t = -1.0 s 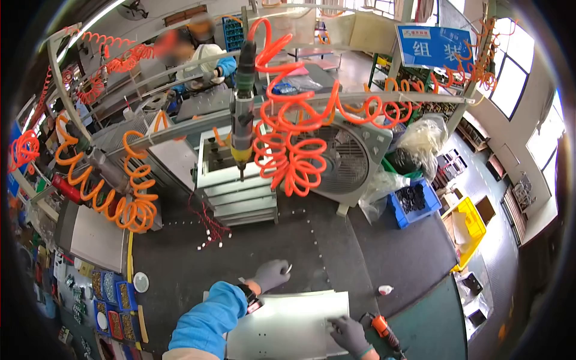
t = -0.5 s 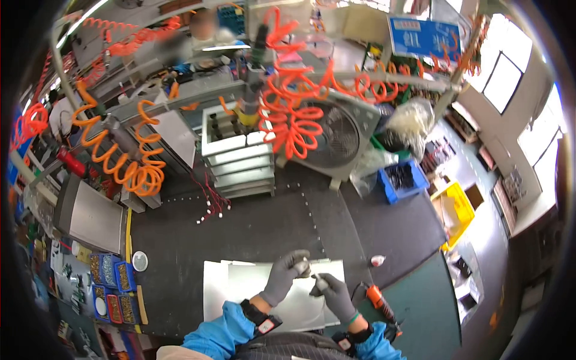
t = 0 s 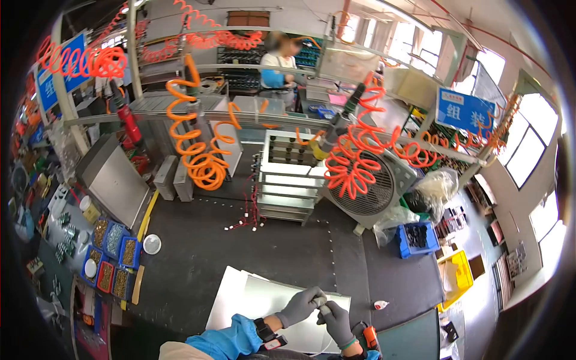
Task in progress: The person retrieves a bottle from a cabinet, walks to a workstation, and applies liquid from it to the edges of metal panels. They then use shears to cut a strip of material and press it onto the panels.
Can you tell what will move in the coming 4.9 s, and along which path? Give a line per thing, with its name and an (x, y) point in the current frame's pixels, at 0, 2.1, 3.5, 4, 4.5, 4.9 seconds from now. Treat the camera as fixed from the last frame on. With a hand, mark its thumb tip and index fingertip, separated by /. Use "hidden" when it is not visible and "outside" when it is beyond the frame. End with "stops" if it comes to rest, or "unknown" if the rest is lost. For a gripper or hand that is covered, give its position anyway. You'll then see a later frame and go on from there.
thin white strip: (322, 313) hidden (340, 309) (340, 304) (303, 281) (346, 293)
left hand: (323, 298)/(323, 298) (331, 288)/(336, 289) (342, 304)/(343, 306) (330, 296)/(334, 298) (273, 269)/(278, 270) (323, 288)/(324, 290)
right hand: (320, 308)/(318, 306) (344, 297)/(335, 301) (346, 312)/(337, 312) (349, 310)/(341, 313) (383, 317)/(374, 322) (365, 312)/(366, 299)

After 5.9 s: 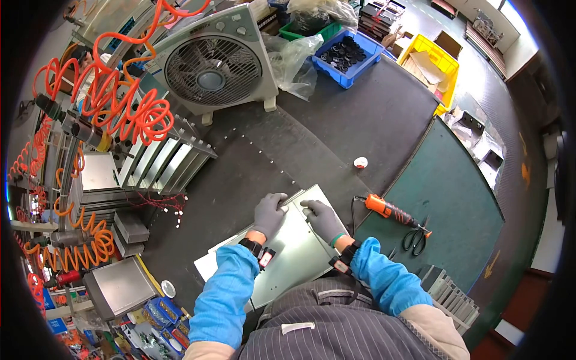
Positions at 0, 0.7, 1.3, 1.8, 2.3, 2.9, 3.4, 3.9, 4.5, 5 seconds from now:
left hand: (285, 206)/(286, 199) (284, 205)/(284, 201) (286, 209)/(295, 197) (292, 214)/(293, 200) (293, 216)/(296, 203) (292, 216)/(297, 202) (288, 210)/(297, 198) (287, 211)/(296, 201) (284, 205)/(290, 199) (279, 205)/(284, 199)
right hand: (307, 211)/(302, 205) (301, 210)/(295, 203) (302, 212)/(298, 203) (305, 217)/(294, 203) (306, 217)/(297, 205) (305, 216)/(298, 206) (302, 217)/(295, 208) (298, 218)/(296, 208) (305, 237)/(306, 222) (322, 266)/(319, 244)

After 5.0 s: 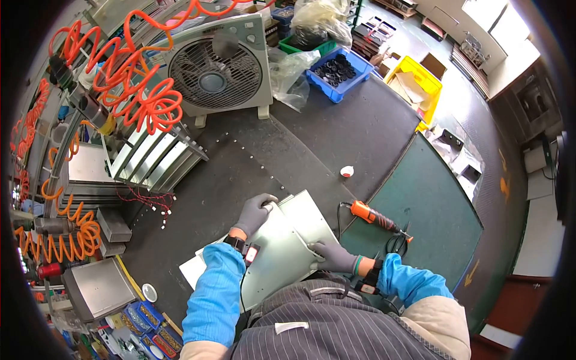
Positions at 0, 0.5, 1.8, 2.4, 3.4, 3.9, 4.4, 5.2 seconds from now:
small white glue bottle with red label: (347, 172) (347, 172) (347, 172) (347, 172) (321, 201) (289, 212) (295, 221) (288, 214)
rectangular silver metal panel: (268, 256) (263, 259) (255, 260) (251, 260) (242, 262) (242, 262) (244, 266) (250, 261)
left hand: (271, 207)/(276, 201) (267, 206)/(272, 201) (264, 206)/(269, 201) (258, 208)/(259, 197) (283, 239)/(282, 231) (277, 238)/(276, 231) (266, 209)/(269, 203) (252, 206)/(247, 194)
right hand: (312, 266)/(309, 246) (324, 278)/(319, 260) (333, 246)/(327, 239) (344, 178)/(350, 167) (323, 206)/(324, 199) (293, 214)/(290, 209) (298, 222)/(296, 214) (291, 219)/(291, 208)

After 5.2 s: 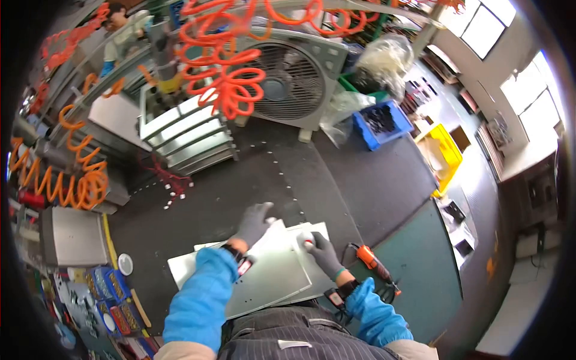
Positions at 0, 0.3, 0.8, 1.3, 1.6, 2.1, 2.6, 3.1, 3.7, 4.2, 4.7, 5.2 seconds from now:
small white glue bottle with red label: (306, 240) (299, 239) (293, 253) (291, 270) (290, 270) (292, 269) (306, 254) (298, 238) (310, 243) (311, 239) (314, 235) (306, 244)
rectangular silver metal panel: (250, 272) (242, 270) (236, 274) (237, 277) (237, 276) (237, 277) (238, 272) (242, 268) (243, 268) (248, 255) (249, 273) (248, 272)
left hand: (273, 221)/(271, 209) (268, 262)/(268, 250) (268, 269)/(269, 259) (268, 269)/(269, 260) (268, 269)/(268, 261) (268, 269)/(268, 261) (269, 268)/(270, 260) (270, 255)/(271, 246) (277, 233)/(289, 226) (276, 233)/(288, 226) (274, 235)/(279, 221) (279, 238)/(279, 226)
right hand: (306, 245)/(308, 235) (299, 244)/(302, 234) (293, 257)/(294, 248) (291, 271)/(292, 261) (291, 272)/(292, 262) (293, 270)/(293, 260) (305, 257)/(308, 246) (299, 244)/(302, 237) (312, 246)/(311, 243) (312, 244)/(313, 239) (313, 241)/(313, 234) (306, 248)/(310, 238)

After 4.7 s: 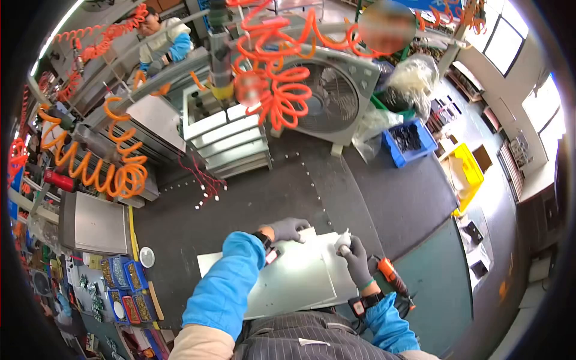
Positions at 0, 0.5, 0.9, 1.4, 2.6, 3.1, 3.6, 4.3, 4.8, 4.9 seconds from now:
small white glue bottle with red label: (343, 242) (333, 251) (333, 253) (333, 254) (339, 267) (340, 272) (342, 280) (344, 288) (346, 294) (347, 295)
rectangular silver metal panel: (275, 275) (275, 274) (279, 278) (284, 284) (279, 282) (281, 283) (282, 283) stops
left hand: (303, 242)/(308, 228) (308, 244)/(309, 233) (310, 245)/(321, 229) stops
right hand: (341, 248)/(341, 242) (333, 255)/(337, 246) (332, 256)/(336, 248) (331, 258)/(336, 250) (336, 269)/(341, 260) (338, 275)/(343, 268) (340, 282)/(345, 276) (343, 291)/(347, 286) (346, 296)/(349, 292) (346, 297)/(350, 293)

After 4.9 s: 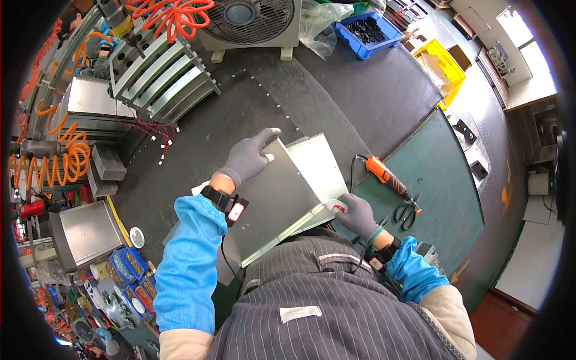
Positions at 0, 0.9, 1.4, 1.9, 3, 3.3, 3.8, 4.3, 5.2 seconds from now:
small white glue bottle with red label: (337, 206) (355, 176) (342, 150) (340, 146) (349, 170) (355, 183) (357, 188) (366, 205) (369, 205)
left hand: (269, 157)/(277, 132) (264, 154)/(262, 143) (265, 154)/(261, 142) (269, 164)/(260, 151) (271, 183)/(269, 173) stops
right hand: (336, 209)/(340, 204) (356, 182)/(353, 175) (344, 153)/(343, 148) (342, 150)/(342, 146) (350, 173)/(352, 169) (358, 187)/(357, 181) (358, 192)/(360, 186) (366, 208)/(367, 202) (370, 209)/(370, 204)

